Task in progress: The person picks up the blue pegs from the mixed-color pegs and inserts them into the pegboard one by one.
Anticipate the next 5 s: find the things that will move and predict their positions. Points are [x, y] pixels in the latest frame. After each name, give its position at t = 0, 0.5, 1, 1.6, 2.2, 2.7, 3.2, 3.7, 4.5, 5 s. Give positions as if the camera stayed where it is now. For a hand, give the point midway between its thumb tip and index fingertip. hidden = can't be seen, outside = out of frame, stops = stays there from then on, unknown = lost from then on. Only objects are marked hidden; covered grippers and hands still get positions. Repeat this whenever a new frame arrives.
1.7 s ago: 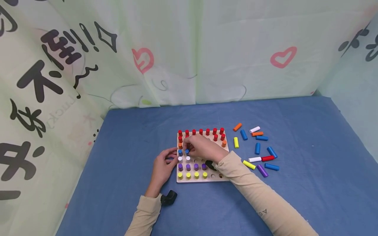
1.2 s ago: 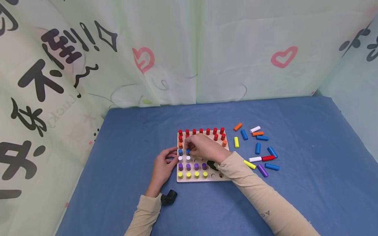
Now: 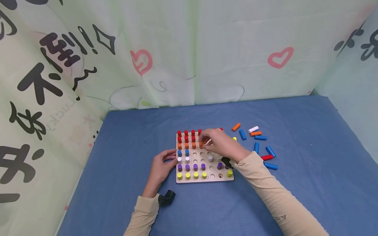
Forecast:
right hand: [206, 146] [215, 139] [223, 138] [228, 135] [235, 133] [238, 133] [240, 133] stops

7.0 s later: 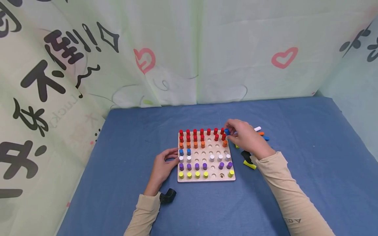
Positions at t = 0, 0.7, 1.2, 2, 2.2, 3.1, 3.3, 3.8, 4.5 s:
blue peg: [227, 132] [220, 136] [215, 139] [205, 143] [204, 144] [199, 147] [197, 148] [197, 150] [197, 151]
right hand: [230, 134] [222, 137] [217, 140] [209, 145] [208, 145] [203, 149] [201, 149] stops

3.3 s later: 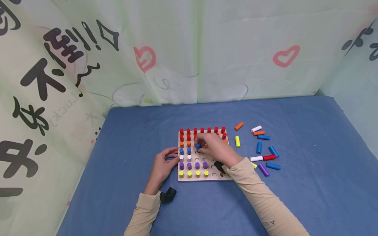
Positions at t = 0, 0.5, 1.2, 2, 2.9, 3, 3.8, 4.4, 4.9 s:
right hand: [202, 149] [201, 150] [201, 151] [201, 151] [213, 147] [215, 147] [231, 141] [240, 140] [248, 140]

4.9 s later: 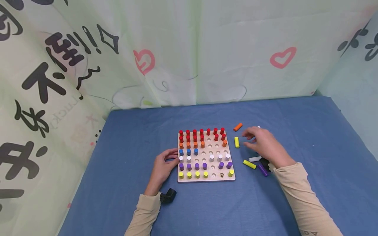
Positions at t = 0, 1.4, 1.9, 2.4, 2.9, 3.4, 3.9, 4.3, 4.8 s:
blue peg: [258, 147] [258, 147] [257, 144] [254, 146] [252, 144] [247, 141] [244, 141] [240, 139] [235, 140]
right hand: [247, 141] [258, 145] [257, 146] [256, 147] [255, 145] [250, 142] [246, 141] [242, 141] [237, 141]

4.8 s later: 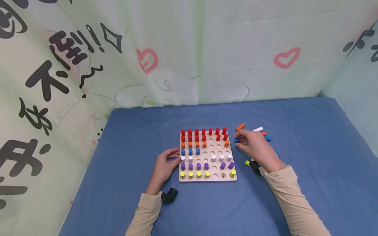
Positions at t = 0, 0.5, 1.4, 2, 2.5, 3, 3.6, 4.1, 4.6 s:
blue peg: [237, 140] [230, 141] [219, 143] [213, 145] [209, 147] [207, 148] [205, 150] stops
right hand: [239, 142] [232, 142] [222, 145] [216, 146] [214, 146] [211, 148] [209, 150] [209, 150] [213, 149]

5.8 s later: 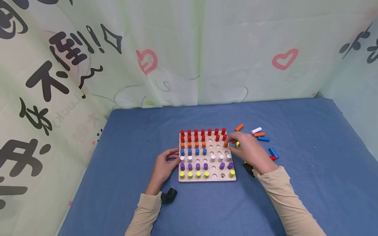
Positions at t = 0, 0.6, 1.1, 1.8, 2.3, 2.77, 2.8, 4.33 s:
blue peg: [273, 153] [273, 153] [273, 153] [273, 153] [273, 153] [271, 149] [271, 149] [265, 147]
right hand: [232, 146] [242, 145] [249, 145] [259, 145] [266, 148] [270, 150] [271, 150] [267, 147]

